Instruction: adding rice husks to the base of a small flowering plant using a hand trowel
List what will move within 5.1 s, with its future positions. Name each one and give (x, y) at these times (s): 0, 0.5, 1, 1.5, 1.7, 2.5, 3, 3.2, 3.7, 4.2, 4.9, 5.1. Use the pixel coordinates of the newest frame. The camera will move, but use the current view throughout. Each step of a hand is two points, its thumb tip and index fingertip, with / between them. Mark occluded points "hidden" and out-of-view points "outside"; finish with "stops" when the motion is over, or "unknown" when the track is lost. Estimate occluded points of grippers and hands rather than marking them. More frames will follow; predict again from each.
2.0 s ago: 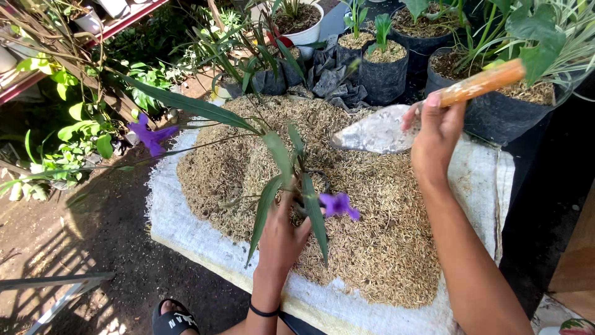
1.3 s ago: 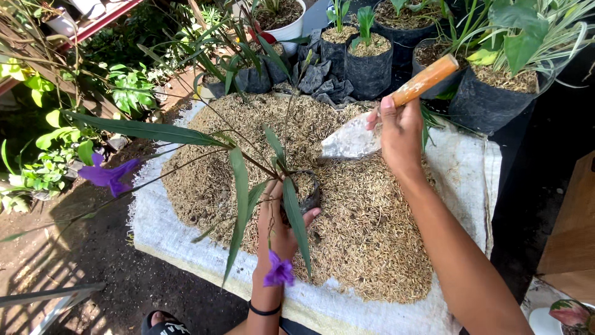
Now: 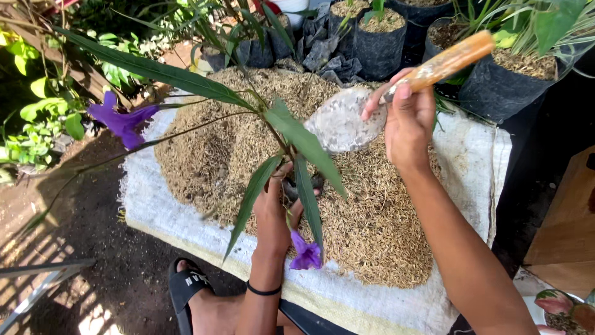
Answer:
hand trowel with orange wooden handle: (377, 102) (385, 98) (400, 90) (392, 95) (382, 100) (393, 96) (382, 103) (388, 100) (390, 99) (379, 104) (381, 103) (377, 106)
left hand: (315, 193)/(290, 161) (319, 192)/(283, 165) (306, 207)/(279, 164) (306, 208)/(291, 160) (310, 200)/(295, 156) (283, 223)/(265, 212) (335, 190)/(318, 172) (330, 200)/(316, 177) (317, 202)/(304, 175) (300, 184)/(300, 159) (294, 173)/(302, 151) (288, 167)/(294, 152)
right hand: (404, 85)/(391, 80) (409, 89)/(399, 77) (426, 70)/(418, 67) (407, 73)/(404, 71) (392, 79)/(391, 76) (403, 75)/(401, 76) (387, 84)/(388, 80) (398, 79)/(397, 74) (398, 79)/(399, 75) (387, 83)/(386, 81) (391, 77)/(386, 79) (383, 86)/(378, 85)

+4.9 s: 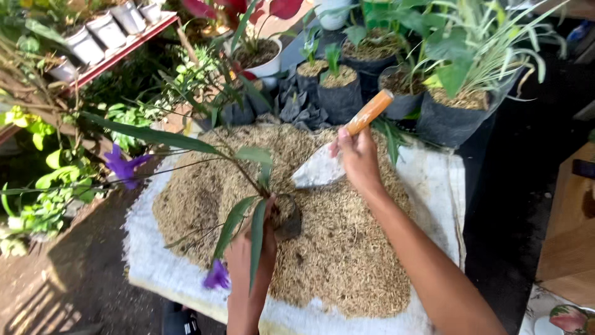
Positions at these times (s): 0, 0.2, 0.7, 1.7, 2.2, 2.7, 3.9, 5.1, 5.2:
left hand: (269, 217)/(274, 197) (264, 212)/(268, 199) (264, 205)/(270, 198) (269, 208)/(267, 200) (266, 216)/(270, 201) (261, 230)/(269, 209) (283, 240)/(258, 231) (286, 246)/(261, 237) (285, 247)/(259, 237)
right hand: (341, 128)/(340, 128) (338, 134)/(335, 133) (336, 134)/(332, 135) (353, 125)/(350, 128) (342, 140)/(334, 133) (354, 135)/(344, 129) (312, 173)/(315, 174) (301, 183)/(296, 179) (302, 183)/(296, 180)

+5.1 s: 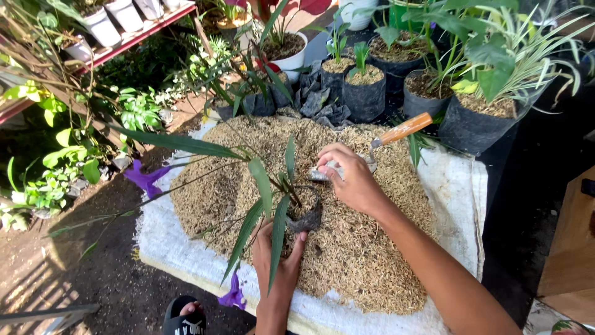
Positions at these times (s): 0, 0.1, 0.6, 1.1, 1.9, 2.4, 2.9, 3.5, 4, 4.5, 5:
hand trowel with orange wooden handle: (371, 147) (371, 147) (371, 147) (368, 153) (354, 142) (366, 138) (366, 140) (364, 146) (368, 143) (363, 150) (362, 150)
left hand: (305, 237)/(280, 226) (304, 237)/(279, 225) (306, 239)/(285, 238) (289, 236)/(286, 243) (291, 235)/(287, 240) (288, 237)/(285, 240) (280, 230)/(267, 225) (324, 223)/(285, 162) (322, 225)/(280, 174) (322, 229)/(280, 189) (314, 230)/(271, 184)
right hand: (324, 175)/(320, 171) (325, 176)/(320, 172) (342, 174)/(338, 180) (364, 160)/(375, 172) (349, 141)/(355, 136) (363, 143)/(366, 124) (364, 139)/(362, 143) (360, 139)/(364, 143) (372, 127)/(373, 126) (366, 141)/(372, 138) (364, 143)/(372, 139)

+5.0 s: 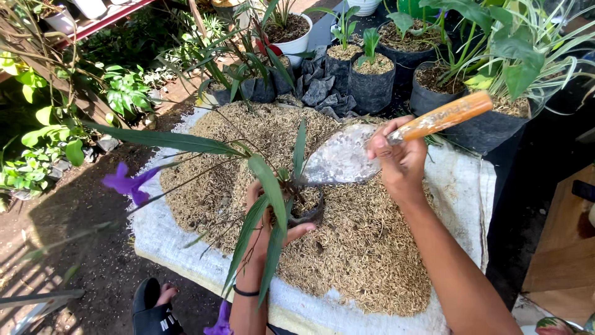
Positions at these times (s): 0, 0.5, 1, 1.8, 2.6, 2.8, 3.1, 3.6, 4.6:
hand trowel with orange wooden handle: (377, 145) (379, 148) (372, 150) (371, 149) (398, 133) (383, 140) (373, 142) (376, 140) (376, 151)
left hand: (316, 226)/(271, 176) (315, 227)/(292, 193) (312, 224)/(280, 187) (306, 222)/(273, 179) (303, 219)/(280, 183) (308, 220)/(284, 191) (306, 219)/(287, 191) (310, 222)/(282, 187) (306, 222)/(278, 185)
right hand: (375, 137)/(384, 133) (383, 135)/(389, 132) (372, 138)/(380, 133) (367, 140)/(377, 135) (394, 125)/(403, 124) (380, 126)/(386, 133) (367, 135)/(367, 139) (374, 130)/(375, 129) (377, 144)/(388, 139)

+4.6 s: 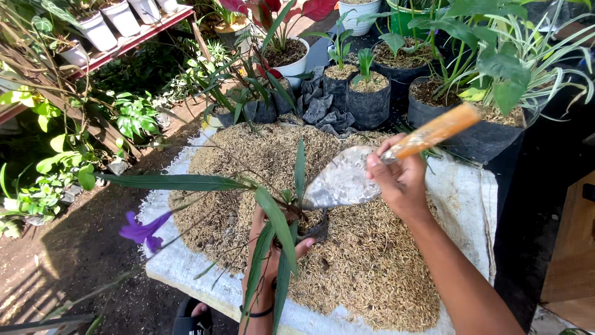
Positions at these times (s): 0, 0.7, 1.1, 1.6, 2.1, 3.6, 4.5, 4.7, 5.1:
hand trowel with orange wooden handle: (374, 166) (383, 152) (372, 159) (370, 160) (376, 160) (398, 167) (381, 158) (381, 158) (386, 153)
left hand: (310, 238)/(281, 203) (255, 212)/(290, 210) (299, 236)/(274, 203) (285, 223)/(275, 208) (253, 214)/(273, 209) (316, 243)/(281, 201) (314, 241)/(283, 210) stops
right hand: (374, 159)/(384, 154) (383, 141)/(387, 140) (372, 150)/(374, 153) (366, 154)/(369, 159) (368, 152)/(371, 156) (396, 157)/(411, 155) (382, 157)/(383, 148) (375, 157)/(377, 155) (380, 148)/(382, 143)

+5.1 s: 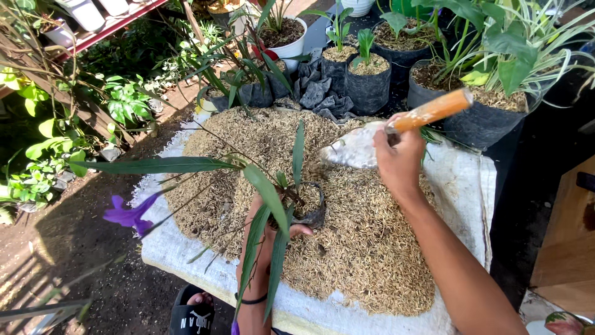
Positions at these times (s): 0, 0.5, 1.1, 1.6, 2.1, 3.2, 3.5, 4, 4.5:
hand trowel with orange wooden handle: (383, 137) (366, 144) (371, 143) (371, 153) (377, 149) (374, 137) (375, 138) (382, 135) (364, 142)
left hand: (305, 225)/(278, 191) (313, 232)/(276, 189) (309, 237)/(282, 193) (310, 232)/(293, 202) (306, 229)/(277, 194) (302, 210)/(284, 199) (305, 193)/(293, 197) (308, 188)/(300, 190) (307, 192)/(299, 195)
right hand: (377, 131)/(379, 126) (363, 140)/(362, 139) (367, 132)/(375, 127) (362, 148)/(375, 146) (370, 144)/(382, 143) (369, 132)/(374, 134) (370, 137)/(379, 142) (382, 133)/(386, 130) (360, 144)/(362, 143)

